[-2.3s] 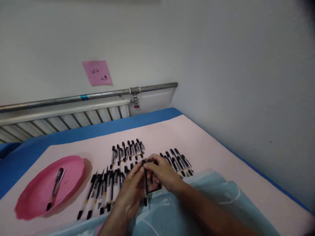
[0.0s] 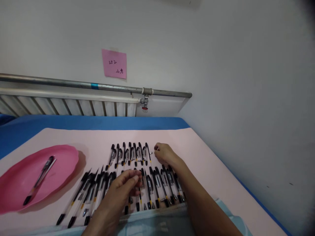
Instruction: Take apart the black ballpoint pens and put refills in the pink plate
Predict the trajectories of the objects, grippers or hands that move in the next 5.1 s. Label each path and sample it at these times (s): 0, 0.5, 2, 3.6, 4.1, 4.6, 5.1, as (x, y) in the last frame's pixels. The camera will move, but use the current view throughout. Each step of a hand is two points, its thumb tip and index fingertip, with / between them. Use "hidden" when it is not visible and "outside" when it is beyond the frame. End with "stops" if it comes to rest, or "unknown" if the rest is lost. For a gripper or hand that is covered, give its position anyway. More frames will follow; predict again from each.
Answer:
black ballpoint pen with clear barrel: (39, 180) (39, 180) (39, 180) (152, 178) (179, 182) (164, 180) (168, 184)
black and clear pen cap: (156, 147) (154, 153) (149, 150) hidden (152, 150) stops
black and clear pen cap: (48, 164) (48, 164) (48, 164) (153, 169) (177, 177) (175, 169) (180, 171)
left hand: (139, 174)/(141, 173) (140, 175)/(141, 174) (110, 160)/(111, 156) (151, 182)/(151, 178) (181, 182)/(176, 173) (168, 178)/(167, 178) (168, 179)/(167, 186)
right hand: (156, 152)/(154, 151) (155, 147)/(153, 144) (154, 146)/(150, 146) (168, 175)/(159, 178) (183, 167)/(177, 176) (175, 163)/(175, 166) (171, 168)/(166, 167)

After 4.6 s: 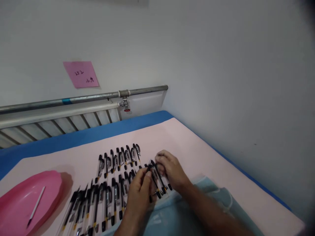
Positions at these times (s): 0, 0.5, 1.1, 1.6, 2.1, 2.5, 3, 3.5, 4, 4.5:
black ballpoint pen with clear barrel: (149, 174) (152, 177) (153, 179) (154, 180) (154, 180) (148, 178) (150, 179) (145, 178) (140, 181) (142, 181)
thin black pen refill: hidden hidden hidden hidden hidden (154, 165) (158, 162) (153, 157) (145, 167) (141, 167)
black and clear pen cap: (158, 161) (162, 162) (163, 164) (163, 165) (163, 165) (170, 157) (176, 152) (165, 161) (156, 171) (153, 175)
left hand: (152, 172)/(153, 172) (151, 172)/(153, 179) (152, 173)/(153, 179) unknown
right hand: (157, 156)/(157, 158) (151, 161)/(149, 162) (150, 162)/(150, 163) (149, 163)/(151, 164) (150, 162)/(148, 162) (155, 156)/(155, 158) (165, 146)/(166, 149) (152, 159)/(152, 164) (147, 171)/(149, 175) (143, 179)/(143, 183)

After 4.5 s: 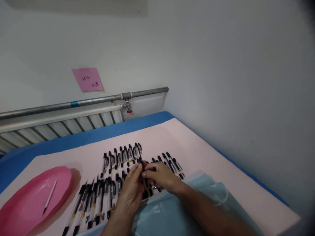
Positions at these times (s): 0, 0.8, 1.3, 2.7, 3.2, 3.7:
black ballpoint pen with clear barrel: (143, 176) (144, 148) stops
thin black pen refill: (142, 163) (146, 148) (145, 148) (145, 148) hidden hidden
black and clear pen cap: (153, 169) (147, 141) (148, 142) (145, 146) stops
right hand: (144, 173)/(144, 177) (142, 147)/(145, 147) (146, 148)/(146, 149) (148, 141)/(147, 141) (170, 222)/(166, 216) (190, 222)/(185, 214)

